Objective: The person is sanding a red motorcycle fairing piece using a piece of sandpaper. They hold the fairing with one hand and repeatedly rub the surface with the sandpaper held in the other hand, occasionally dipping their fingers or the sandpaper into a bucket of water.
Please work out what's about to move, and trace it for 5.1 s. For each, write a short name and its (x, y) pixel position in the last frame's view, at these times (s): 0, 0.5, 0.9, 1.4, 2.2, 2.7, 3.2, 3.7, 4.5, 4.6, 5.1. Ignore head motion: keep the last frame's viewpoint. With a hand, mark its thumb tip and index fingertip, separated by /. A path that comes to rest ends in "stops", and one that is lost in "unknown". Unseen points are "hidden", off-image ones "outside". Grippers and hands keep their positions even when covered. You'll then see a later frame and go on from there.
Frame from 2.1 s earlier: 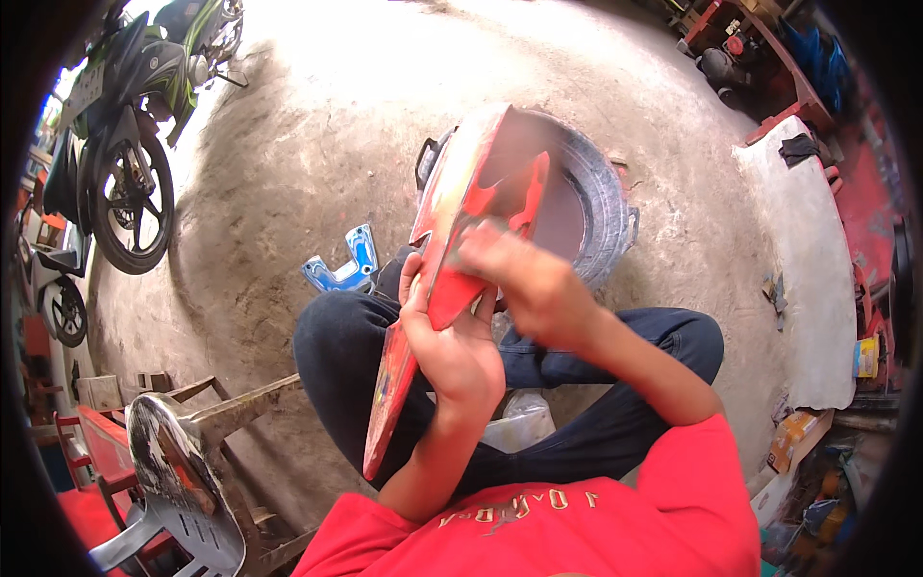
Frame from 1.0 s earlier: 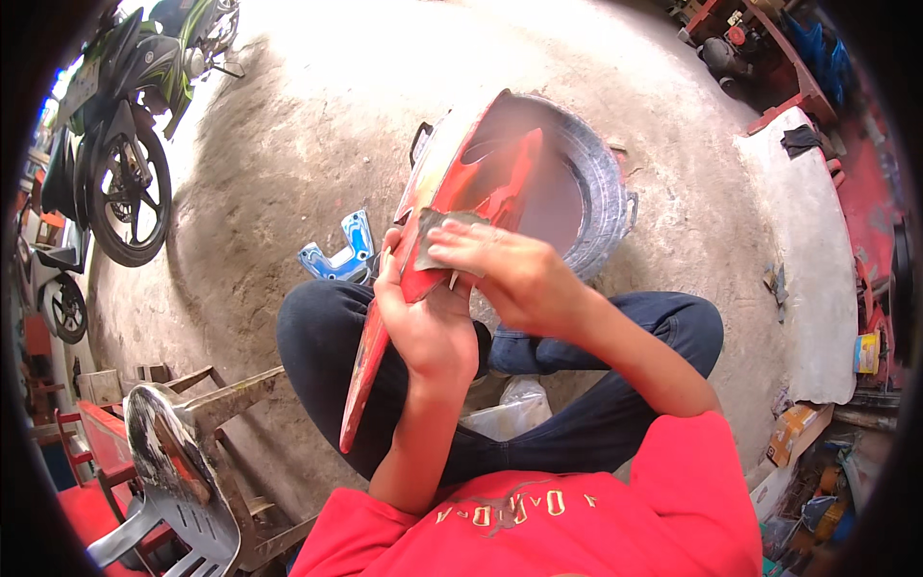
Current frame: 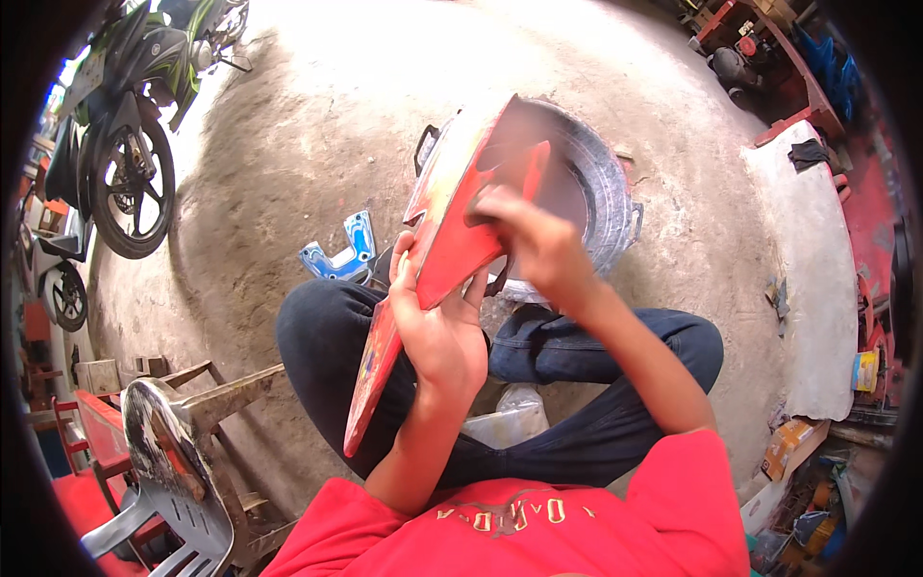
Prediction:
gray sandpaper piece: (483, 206) (444, 243) (440, 239) (494, 196) (442, 255) (486, 198) (462, 216) (491, 194) (462, 214) (508, 173) (553, 202)
right hand: (499, 240)/(476, 214) (494, 256)/(465, 230) (488, 263)/(454, 236) (505, 228)/(482, 200) (490, 252)/(462, 236) (497, 233)/(471, 206) (499, 234)/(475, 212) (508, 224)/(491, 198) (495, 239)/(468, 216) (514, 213)/(491, 188) (560, 197)/(559, 208)

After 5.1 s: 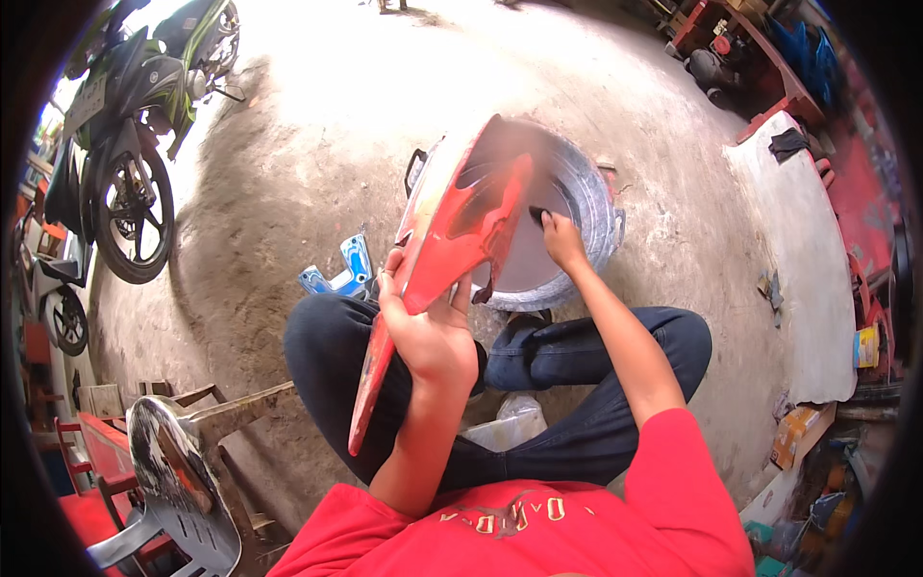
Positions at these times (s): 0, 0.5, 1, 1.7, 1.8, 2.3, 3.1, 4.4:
gray sandpaper piece: (538, 216) (540, 195) (543, 170) (488, 191) (488, 190) (418, 252) (463, 219) (448, 224)
right hand: (544, 211)/(544, 221) (493, 270)/(496, 273) (534, 172)/(533, 181) (508, 208)/(485, 186) (501, 213)/(478, 190) (466, 255)/(435, 233) (477, 253)/(452, 224) (476, 262)/(448, 234)

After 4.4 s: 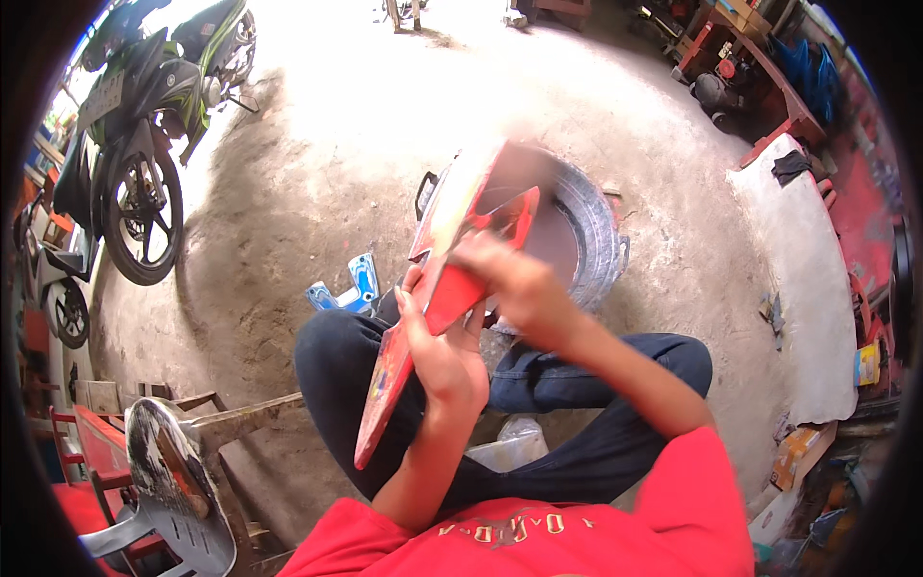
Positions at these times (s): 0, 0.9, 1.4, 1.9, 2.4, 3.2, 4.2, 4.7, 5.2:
gray sandpaper piece: (464, 247) (501, 226) (437, 293) (496, 230) (439, 269) (480, 234) (482, 245) (452, 267) (466, 251)
right hand: (490, 285)/(464, 257) (506, 257)/(488, 230) (474, 302)/(450, 278) (498, 262)/(482, 237) (479, 289)/(456, 260) (494, 265)/(470, 242) (498, 271)/(477, 246) (488, 284)/(466, 264) (484, 297)/(460, 270)

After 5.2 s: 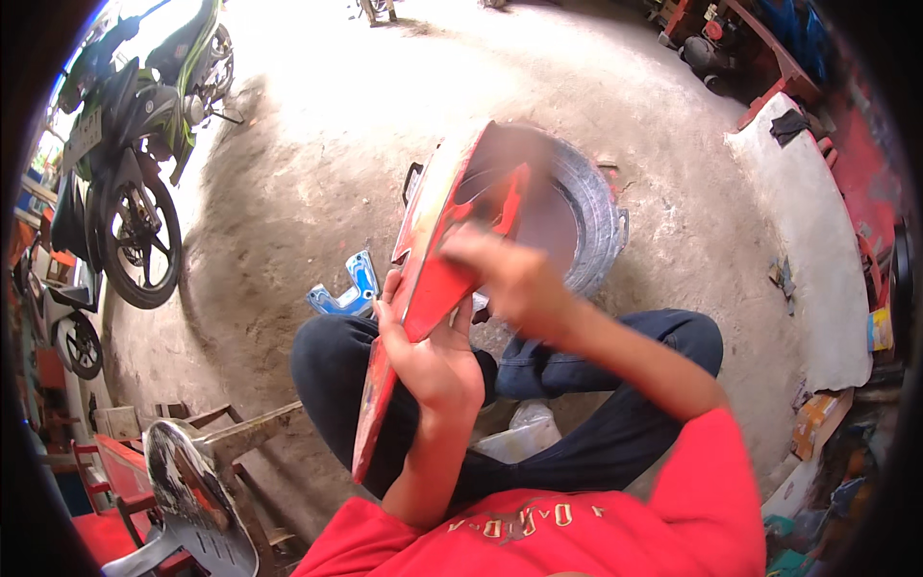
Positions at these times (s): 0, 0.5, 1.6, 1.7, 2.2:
red motorcycle fairing: (425, 268) (431, 267) (428, 272) (418, 278) (443, 288)
gray sandpaper piece: (450, 242) (445, 249) (472, 222) (427, 282) (479, 219)
left hand: (374, 303)/(398, 270) (368, 307)/(398, 271) (360, 306)/(406, 264) (340, 320)/(403, 255) (350, 352)/(414, 243)
right hand: (474, 288)/(445, 263) (478, 270)/(451, 246) (487, 256)/(464, 231) (467, 299)/(434, 273) (498, 247)/(471, 221)

